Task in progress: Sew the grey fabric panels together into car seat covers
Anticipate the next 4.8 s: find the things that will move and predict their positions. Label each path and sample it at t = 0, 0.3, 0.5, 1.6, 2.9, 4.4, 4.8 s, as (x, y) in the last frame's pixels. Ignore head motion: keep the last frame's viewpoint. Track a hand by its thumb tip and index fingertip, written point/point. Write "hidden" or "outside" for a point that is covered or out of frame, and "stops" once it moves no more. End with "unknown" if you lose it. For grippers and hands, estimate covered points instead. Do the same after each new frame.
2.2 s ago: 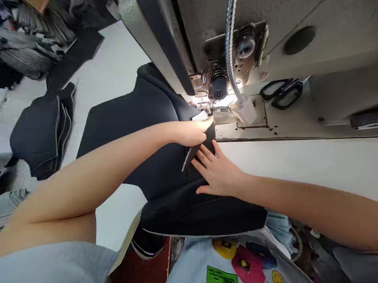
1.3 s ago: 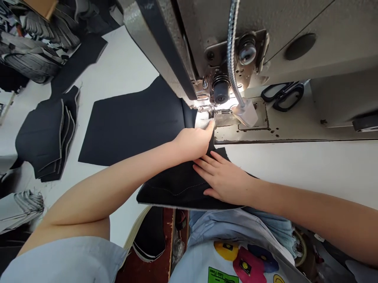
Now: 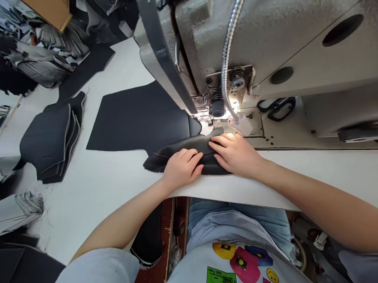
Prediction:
large black seat cover panel with grey backing: (159, 126) (156, 112) (159, 110) (156, 111) (164, 111) (172, 94) (173, 91)
left hand: (199, 161)/(200, 152) (198, 163)/(197, 154) (207, 162)/(207, 162) (210, 170)/(206, 168) (206, 127)/(207, 130) (201, 127)/(201, 133) unknown
right hand: (213, 154)/(208, 145) (211, 149)/(205, 142) (219, 135)/(211, 130) (215, 131)/(210, 132) (198, 167)/(187, 163) unknown

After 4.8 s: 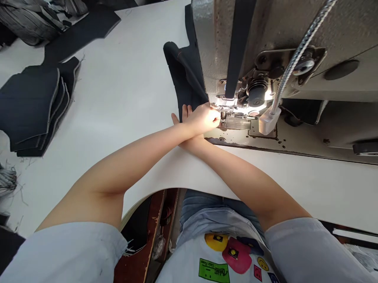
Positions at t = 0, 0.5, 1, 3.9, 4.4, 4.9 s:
large black seat cover panel with grey backing: (190, 75) (192, 73) (193, 71) (160, 86) (109, 100) (141, 85)

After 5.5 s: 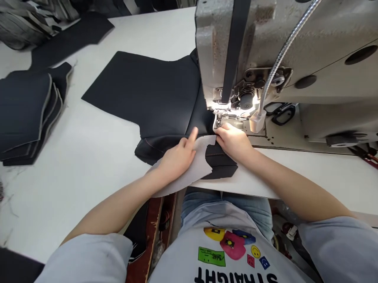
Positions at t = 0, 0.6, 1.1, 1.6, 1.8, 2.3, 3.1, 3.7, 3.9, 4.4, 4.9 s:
large black seat cover panel with grey backing: (162, 106) (161, 106) (159, 104) (164, 105) (167, 102) (172, 101) (174, 101) (176, 99) (174, 99) (173, 102) (172, 101)
small curved grey fabric piece: (186, 167) (185, 167) (185, 166) (195, 161) (195, 161) (194, 163) (201, 159) (205, 156) stops
left hand: (191, 149)/(194, 130) (205, 148)/(208, 145) (202, 150)/(206, 143) (209, 137)/(211, 130) (206, 138)/(212, 135) (208, 137)/(213, 135) (213, 132)/(218, 130) (215, 130)/(220, 131) (215, 128)/(219, 130) (215, 128)/(216, 128) (216, 129)/(216, 128)
right hand: (218, 136)/(217, 134) (217, 134)/(216, 135) (214, 133)/(214, 130) (217, 131)/(215, 131) (229, 156)/(220, 163) (210, 166)/(208, 166) (217, 156)/(215, 161) (221, 150)/(221, 158) (223, 149)/(222, 157) (220, 159)/(221, 160) (219, 157)/(222, 162)

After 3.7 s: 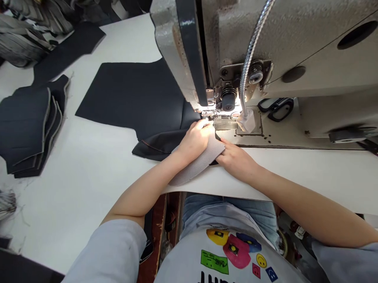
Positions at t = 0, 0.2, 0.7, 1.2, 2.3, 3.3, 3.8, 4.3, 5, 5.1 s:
large black seat cover panel with grey backing: (155, 106) (154, 106) (153, 107) (152, 106) (154, 109) (152, 101) (154, 87) (153, 74) (155, 67) (152, 67)
small curved grey fabric piece: (199, 160) (200, 157) (201, 158) (201, 158) (200, 156) (182, 141) (183, 132) (181, 127) (178, 122) (176, 121)
left hand: (208, 132)/(214, 132) (208, 130)/(213, 132) (207, 130)/(209, 130) (209, 131)/(210, 130) (222, 150)/(215, 130) (204, 142)/(214, 130) (209, 136)/(215, 139) unknown
right hand: (215, 153)/(216, 161) (216, 152)/(217, 160) (215, 163)/(216, 164) (213, 160)/(217, 165) (215, 169)/(208, 170) (201, 167)/(200, 165) (186, 166)/(191, 158) (180, 163)/(186, 152) (226, 144)/(217, 138) (224, 143)/(216, 135)

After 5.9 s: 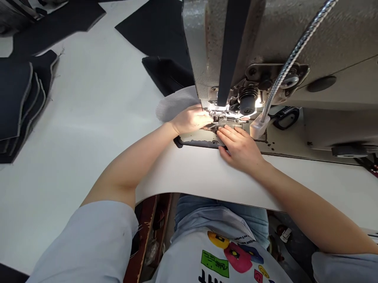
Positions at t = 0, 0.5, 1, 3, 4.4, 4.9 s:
large black seat cover panel with grey backing: (164, 49) (164, 46) (170, 44) hidden hidden (163, 119)
small curved grey fabric piece: (180, 105) (180, 104) (191, 105) hidden hidden hidden
left hand: (211, 122)/(212, 123) (213, 124)/(211, 124) (188, 93)/(175, 83) (67, 48)/(62, 25) unknown
right hand: (220, 145)/(215, 133) (221, 145)/(215, 133) (222, 145)/(214, 138) (207, 171)/(194, 160) outside unknown

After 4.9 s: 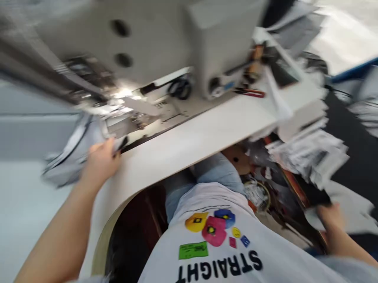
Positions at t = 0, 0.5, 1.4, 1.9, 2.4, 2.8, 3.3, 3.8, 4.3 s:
large black seat cover panel with grey backing: (62, 145) (28, 133) (39, 133) (47, 120) (44, 119) stops
small curved black fabric piece with grey backing: (273, 178) (189, 149) (156, 163) (167, 146) (171, 144) (171, 144) (171, 143) (170, 145) (172, 142)
left hand: (118, 150)/(122, 139) (113, 158)/(110, 144) (119, 159)/(127, 150) (127, 144)/(136, 137) (130, 139)/(140, 135) stops

